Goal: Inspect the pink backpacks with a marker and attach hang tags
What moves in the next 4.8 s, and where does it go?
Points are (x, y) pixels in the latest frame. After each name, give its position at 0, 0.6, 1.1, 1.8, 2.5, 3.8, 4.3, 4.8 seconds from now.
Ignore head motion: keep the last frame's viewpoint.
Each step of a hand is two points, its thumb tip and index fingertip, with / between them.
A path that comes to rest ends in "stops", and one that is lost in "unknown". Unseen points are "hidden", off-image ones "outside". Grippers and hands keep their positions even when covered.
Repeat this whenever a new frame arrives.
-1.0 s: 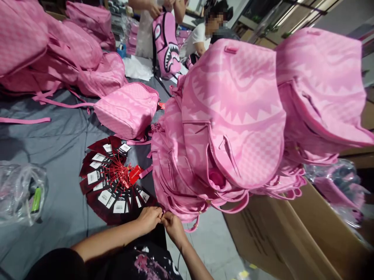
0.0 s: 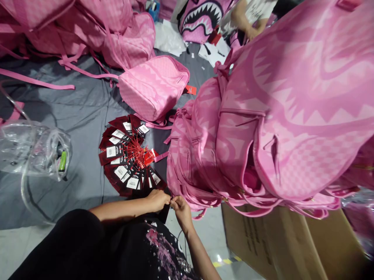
dark red hang tag with barcode: hidden hidden hidden hidden hidden (151, 188) (160, 192) (164, 190)
left hand: (168, 204)/(168, 205) (169, 202)/(169, 202) (169, 201)/(169, 201) (171, 202)/(169, 202) (143, 145)/(141, 147) (171, 179)/(174, 183) (168, 181)/(170, 179) (177, 185)/(178, 186)
right hand: (171, 200)/(173, 203) (173, 200)/(174, 203) (172, 199)/(174, 203) (172, 197)/(173, 202) (145, 154)/(144, 149) (182, 189)/(179, 189) (183, 191)/(179, 189) (182, 191)/(177, 185)

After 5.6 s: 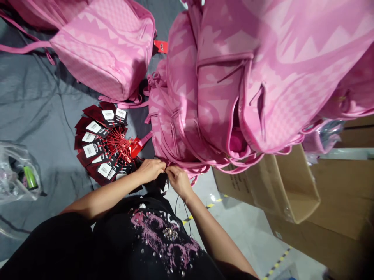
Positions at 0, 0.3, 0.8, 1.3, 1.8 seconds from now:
right hand: (168, 172)/(165, 174) (170, 171)/(166, 174) (169, 169)/(166, 172) (171, 168)/(171, 170) (172, 168)/(172, 172)

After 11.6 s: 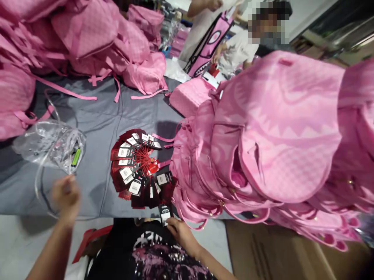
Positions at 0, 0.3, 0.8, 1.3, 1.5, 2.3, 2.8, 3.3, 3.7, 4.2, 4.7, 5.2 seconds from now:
dark red hang tag with barcode: (165, 215) (173, 221) stops
dark red hang tag with barcode: hidden hidden hidden hidden (166, 184) (179, 197) (194, 202) (204, 206) (202, 205) (200, 207) (199, 208) (202, 209)
left hand: (86, 177)/(94, 176) (152, 164)/(152, 164) (147, 164)/(143, 165) (148, 161)/(145, 162) (172, 174)/(171, 176) (200, 190)/(203, 193) (201, 206)/(210, 199) (213, 209)/(212, 210) (211, 202)/(212, 204) (211, 204)/(211, 206) (210, 203)/(208, 204) (211, 206)/(210, 203)
right hand: (169, 226)/(164, 229) (189, 231)/(182, 230) (150, 174)/(149, 165) (159, 175)/(160, 168) (212, 208)/(217, 201) (218, 204)/(216, 197) (231, 211)/(226, 209) (223, 211)/(215, 203) (220, 209)/(214, 204) (220, 208)/(210, 204) (217, 209)/(211, 209) (216, 208)/(213, 214)

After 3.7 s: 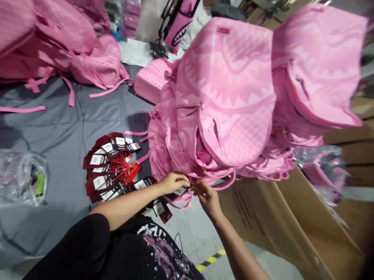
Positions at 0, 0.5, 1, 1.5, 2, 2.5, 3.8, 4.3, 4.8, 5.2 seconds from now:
dark red hang tag with barcode: (181, 189) (178, 192) (178, 193) (181, 192) (178, 191) (179, 191) (188, 193) (188, 193) (190, 191) (180, 192)
left hand: (189, 184)/(190, 185) (189, 186)/(190, 187) (188, 185)/(187, 186) (189, 187)/(189, 184) (189, 187)/(189, 187) (191, 187)/(191, 187) (196, 189)/(195, 187) (197, 191)/(195, 189) (196, 189)/(197, 187) (136, 161)/(138, 165)
right hand: (196, 188)/(191, 185) (196, 186)/(189, 186) (194, 188)/(191, 190) (194, 188)/(192, 193) (195, 186)/(196, 187) (199, 187)/(200, 187) (200, 188)/(202, 186) (199, 188)/(202, 187) (199, 187)/(203, 186) (186, 195)/(185, 189)

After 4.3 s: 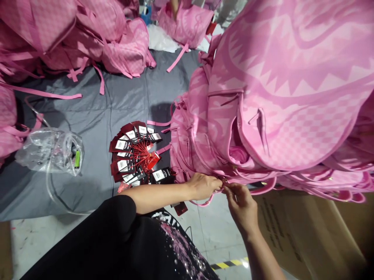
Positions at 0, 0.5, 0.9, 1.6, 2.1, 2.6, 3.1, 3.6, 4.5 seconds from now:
dark red hang tag with barcode: (209, 191) (211, 189) (200, 188) stops
dark red hang tag with barcode: hidden hidden hidden hidden (153, 147) (173, 156) (189, 166) (200, 171) (204, 175)
left hand: (221, 190)/(219, 188) (220, 187)/(221, 186) (157, 150)/(158, 154) (143, 139)/(141, 143) (171, 139)/(179, 142) (194, 147)/(200, 148) (214, 163)/(212, 163) (201, 173)/(208, 165) (205, 175)/(215, 178)
right hand: (225, 187)/(228, 186) (225, 186)/(229, 186) (208, 191)/(207, 185) (150, 152)/(149, 153) (215, 164)/(213, 161) (228, 173)/(226, 165) (234, 171)/(229, 171) (241, 173)/(239, 170) (234, 176)/(222, 168)

